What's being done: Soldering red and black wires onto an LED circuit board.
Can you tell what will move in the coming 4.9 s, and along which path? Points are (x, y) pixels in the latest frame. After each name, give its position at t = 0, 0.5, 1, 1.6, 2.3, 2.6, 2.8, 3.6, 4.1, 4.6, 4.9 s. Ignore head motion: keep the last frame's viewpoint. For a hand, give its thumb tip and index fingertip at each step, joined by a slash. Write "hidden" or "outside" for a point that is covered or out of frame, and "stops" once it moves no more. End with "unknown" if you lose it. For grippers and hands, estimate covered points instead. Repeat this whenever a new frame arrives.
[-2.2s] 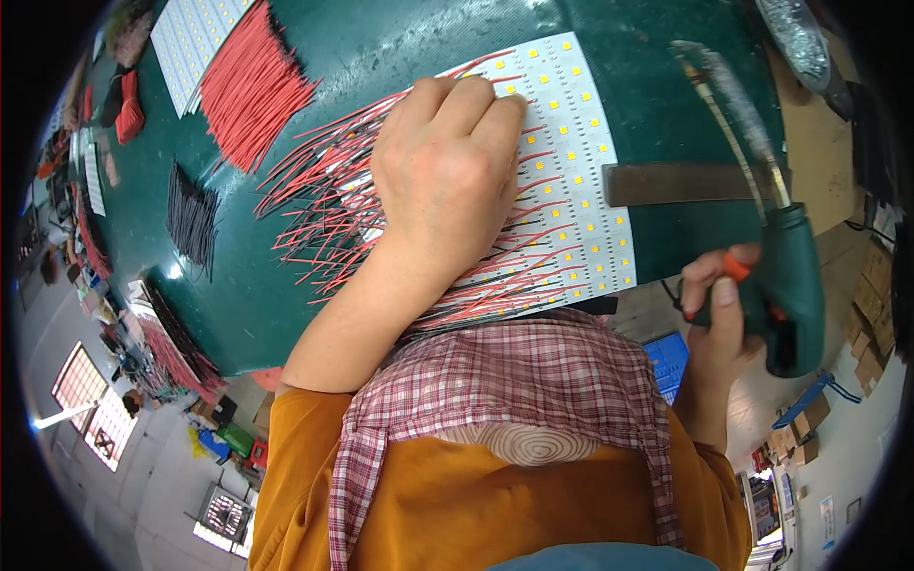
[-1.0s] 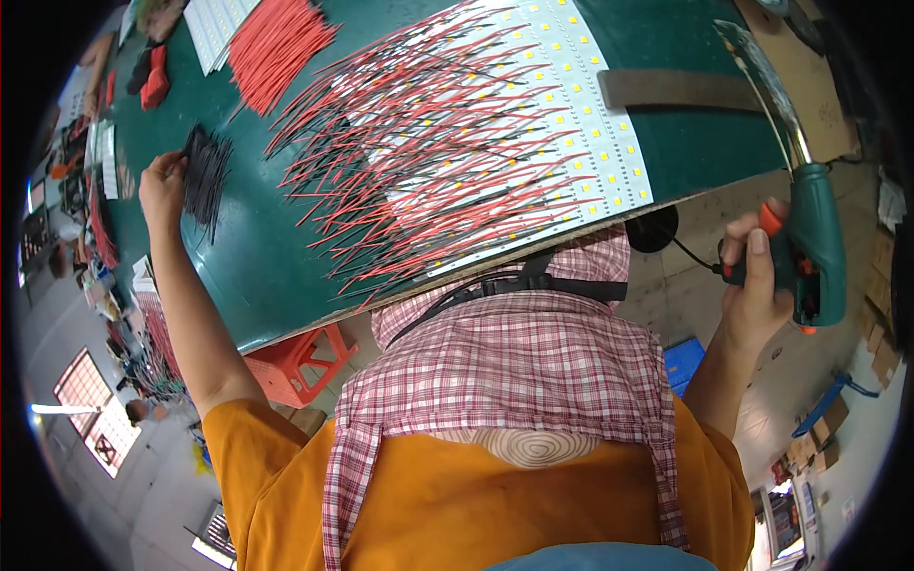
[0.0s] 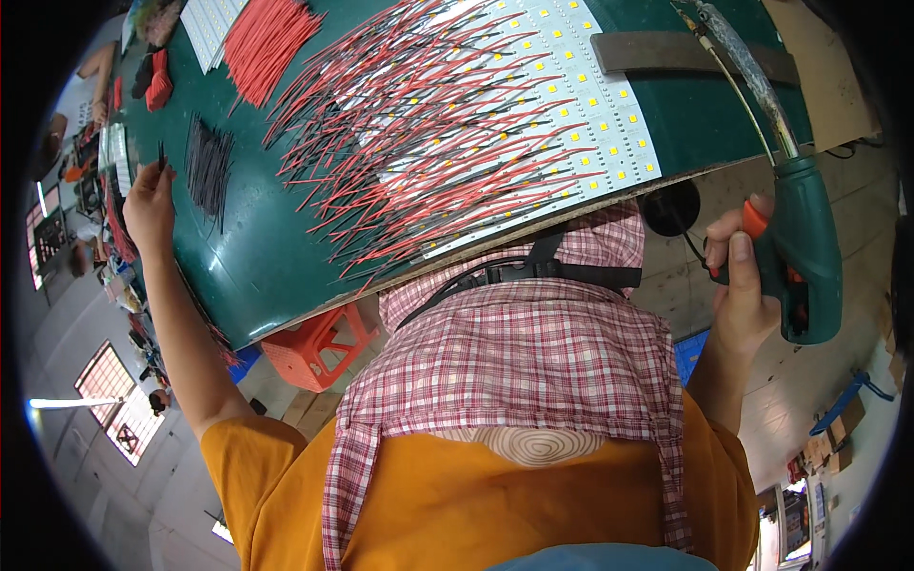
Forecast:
green soldering gun: (803, 203) (793, 218) (776, 217) (779, 236) (709, 304) (703, 303) (718, 305) (706, 290) (711, 289) (714, 299) (711, 298)
small bunch of black wires: (161, 157) (174, 183) (195, 221) (186, 241) (585, 159) (587, 163) (586, 163) (580, 148) stops
left hand: (163, 168)/(164, 163) (239, 225)/(241, 226) (178, 217)/(176, 204) (149, 246)/(151, 224) (557, 180)/(568, 163) (555, 186)/(567, 162) (555, 189)/(567, 166) (550, 172)/(562, 148) stops
right hand: (732, 234)/(747, 190) (726, 248)/(739, 202) (705, 254)/(715, 205) (707, 273)/(717, 220) (656, 324)/(658, 313) (655, 323)/(656, 313) (652, 324)/(656, 316) (651, 315)/(655, 300) (659, 315)/(658, 305) (655, 323)/(661, 313) (659, 320)/(658, 313)

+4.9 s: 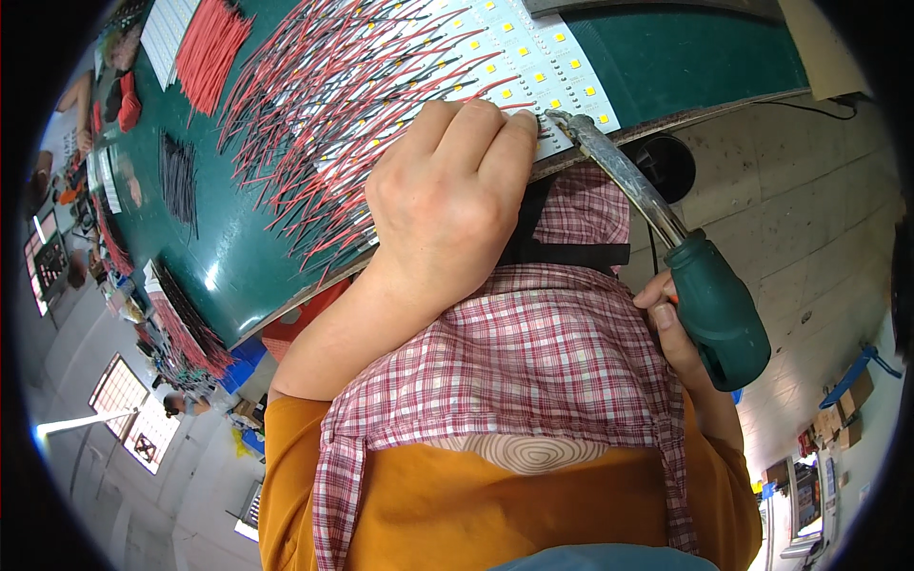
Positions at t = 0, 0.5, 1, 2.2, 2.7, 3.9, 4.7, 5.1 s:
green soldering gun: (707, 274) (712, 273) (706, 286) (716, 286) (710, 262) (710, 246) (716, 238) (713, 235)
small bunch of black wires: (540, 121) (539, 122) (527, 131) hidden (526, 109) (516, 90) (499, 82) (508, 76)
left hand: (505, 151)/(517, 123) (501, 148)/(513, 122) (509, 170)/(520, 141) (513, 177)/(526, 147) (496, 136)/(507, 104) (478, 118)/(491, 87) (469, 110)/(486, 82) (474, 106)/(483, 76)
right hand: (649, 300)/(648, 293) (651, 303)/(649, 296) (646, 311)/(655, 291) (656, 311)/(653, 309) (644, 300)/(652, 268) (650, 288)/(653, 253) (645, 280)/(641, 272) (650, 276)/(654, 243)

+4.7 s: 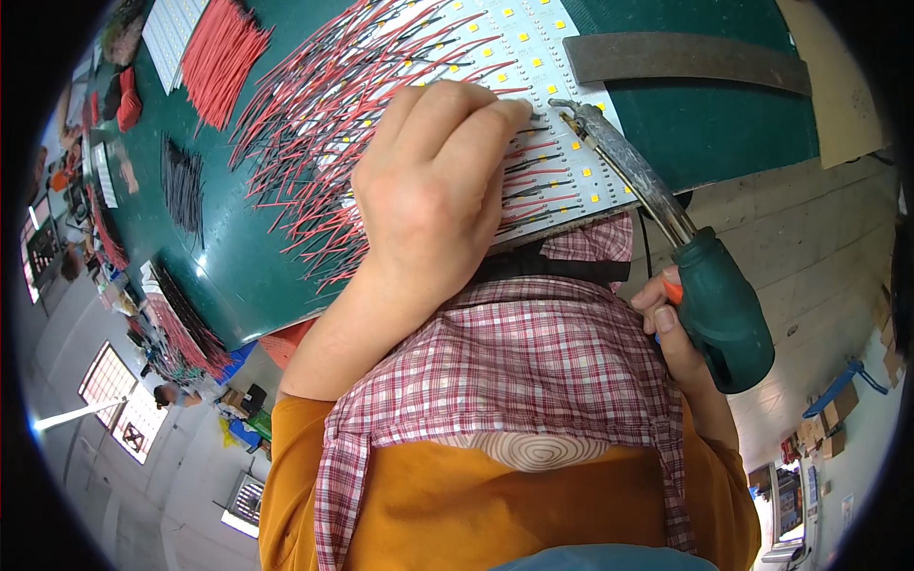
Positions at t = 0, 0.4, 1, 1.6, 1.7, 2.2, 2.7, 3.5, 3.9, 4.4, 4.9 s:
green soldering gun: (713, 271) (711, 270) (714, 263) (707, 267) (704, 264) (716, 251) (704, 252) (712, 231) (725, 230) (715, 218) (719, 217)
small bunch of black wires: (533, 116) (541, 109) (537, 104) (531, 102) (532, 100) (528, 98) (522, 80) (516, 60) (517, 60) (515, 43) (509, 44)
left hand: (500, 140)/(521, 116) (504, 135)/(517, 108) (503, 138)/(515, 111) (490, 132)/(509, 103) (491, 134)/(509, 103) (489, 122)/(505, 92) (482, 117)/(502, 89) (475, 98)/(496, 64) (477, 99)/(496, 67) (480, 79)/(490, 52) (476, 81)/(488, 52)
right hand: (645, 304)/(643, 298) (651, 303)/(658, 273) (649, 300)/(645, 289) (646, 305)/(651, 278) (643, 303)/(648, 276) (648, 293)/(641, 266) (635, 290)/(637, 275) (647, 271)/(641, 263) (649, 278)/(643, 269) (649, 265)/(643, 252) (649, 267)/(641, 253)

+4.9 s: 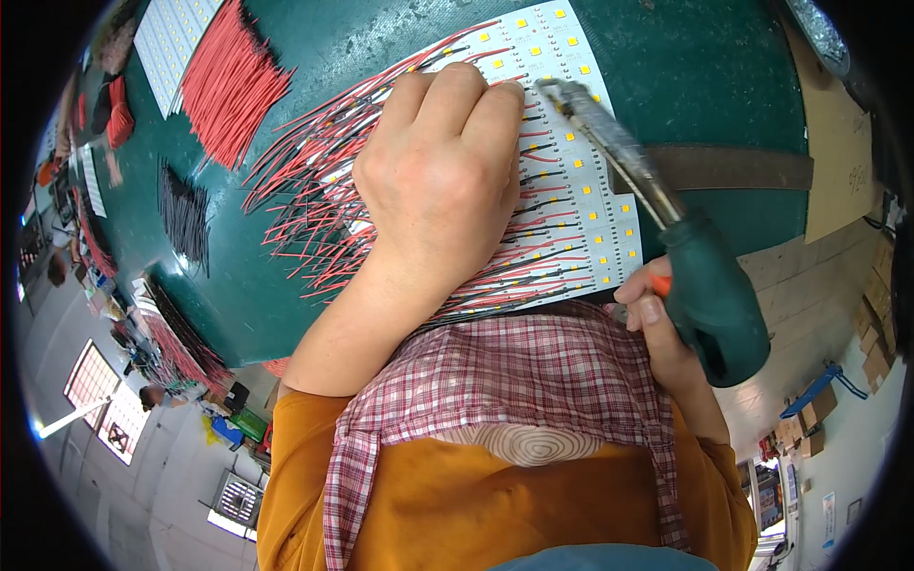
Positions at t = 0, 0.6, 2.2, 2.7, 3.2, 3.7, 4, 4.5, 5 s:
green soldering gun: (703, 257) (733, 249) (717, 226) (710, 237) (730, 219) (710, 216) (734, 225) (746, 228) (752, 234)
left hand: (491, 124)/(506, 98) (369, 108)/(360, 88) (444, 93)/(467, 74) (489, 105)/(504, 81) (484, 94)/(498, 78) (474, 78)/(484, 64) (472, 84)/(483, 70) (414, 72)/(419, 53) (218, 48)/(224, 32)
right hand: (637, 299)/(630, 286) (672, 287)/(680, 244) (642, 273)/(635, 258) (644, 286)/(639, 273) (648, 266)/(647, 259) (635, 272)/(634, 256) (650, 271)/(650, 247) (678, 273)/(689, 229) (681, 270)/(693, 227)

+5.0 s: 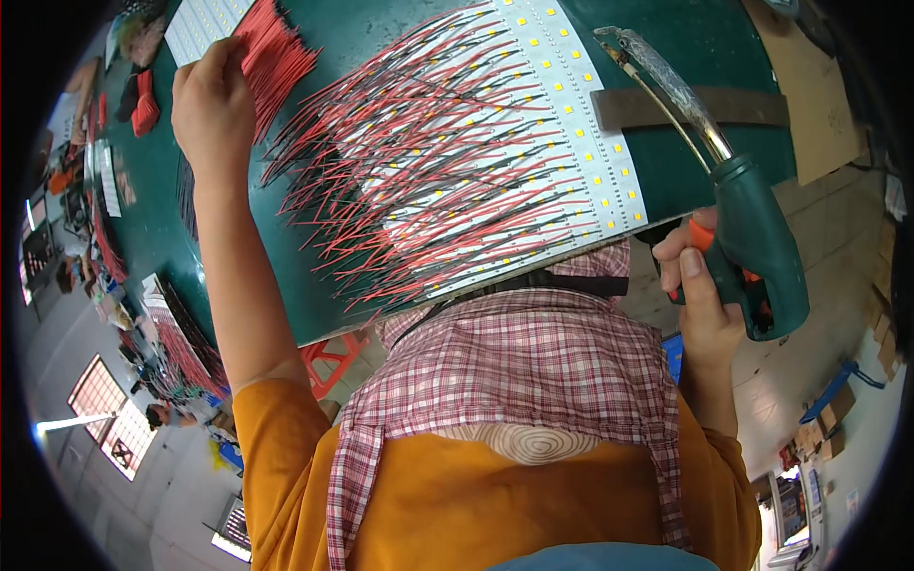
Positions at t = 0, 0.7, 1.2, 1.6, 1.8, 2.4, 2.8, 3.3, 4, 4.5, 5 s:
green soldering gun: (750, 204) (643, 99) (776, 121) (826, 179) (822, 190) (751, 226) (711, 266) (693, 306) (676, 305) (693, 301) (683, 298)
small bunch of red wires: hidden (254, 37) (176, 123) (237, 202) (232, 195) (168, 225) (490, 172) (571, 177) (563, 173) (565, 182) (559, 165)
left hand: (241, 55)/(246, 41) (246, 41)/(250, 28) (150, 115)/(154, 99) (203, 207)/(203, 195) (218, 194)/(216, 184) (226, 184)/(224, 192) (446, 171)/(468, 147) (545, 190)/(551, 175) (530, 188)/(545, 168) (533, 185)/(543, 167) (528, 180)/(539, 159)
right hand: (685, 250)/(692, 206) (669, 125)/(672, 71) (770, 158)/(773, 106) (763, 189)/(770, 159) (754, 198)/(762, 170) (692, 248)/(700, 216) (658, 307)/(663, 272) (637, 327)/(636, 325) (621, 327)/(627, 313) (637, 321)/(641, 304) (636, 317)/(635, 313)

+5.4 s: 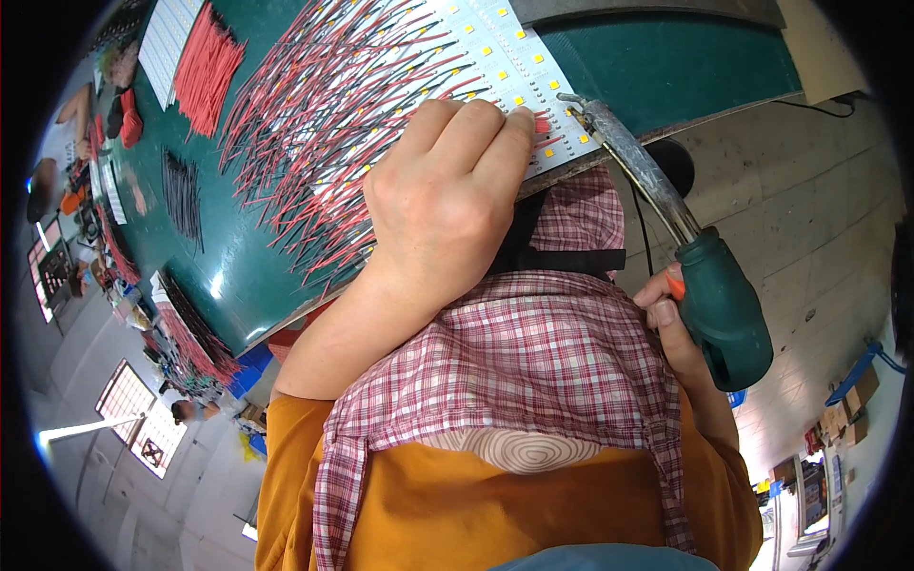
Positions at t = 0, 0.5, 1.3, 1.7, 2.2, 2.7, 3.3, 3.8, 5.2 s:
green soldering gun: (714, 270) (704, 263) (710, 253) (714, 257) (721, 254) (712, 247) (718, 237) (716, 238) (726, 207)
small bunch of red wires: (541, 126) (529, 108) (520, 89) (527, 98) (539, 105) (525, 83) (512, 68) (528, 67) (510, 52)
left hand: (506, 147)/(519, 121) (496, 132)/(505, 107) (477, 122)/(494, 94) (493, 126)/(502, 100) (502, 135)/(513, 107) (493, 115)/(502, 88) (484, 98)/(495, 75) (494, 101)/(506, 77) (481, 80)/(493, 54)
right hand: (645, 297)/(643, 293) (648, 292)/(644, 284) (642, 292)/(648, 262) (639, 294)/(647, 274) (655, 294)/(662, 251) (657, 286)/(656, 274) (649, 282)/(651, 251) (656, 273)/(651, 270) (651, 255)/(644, 253)

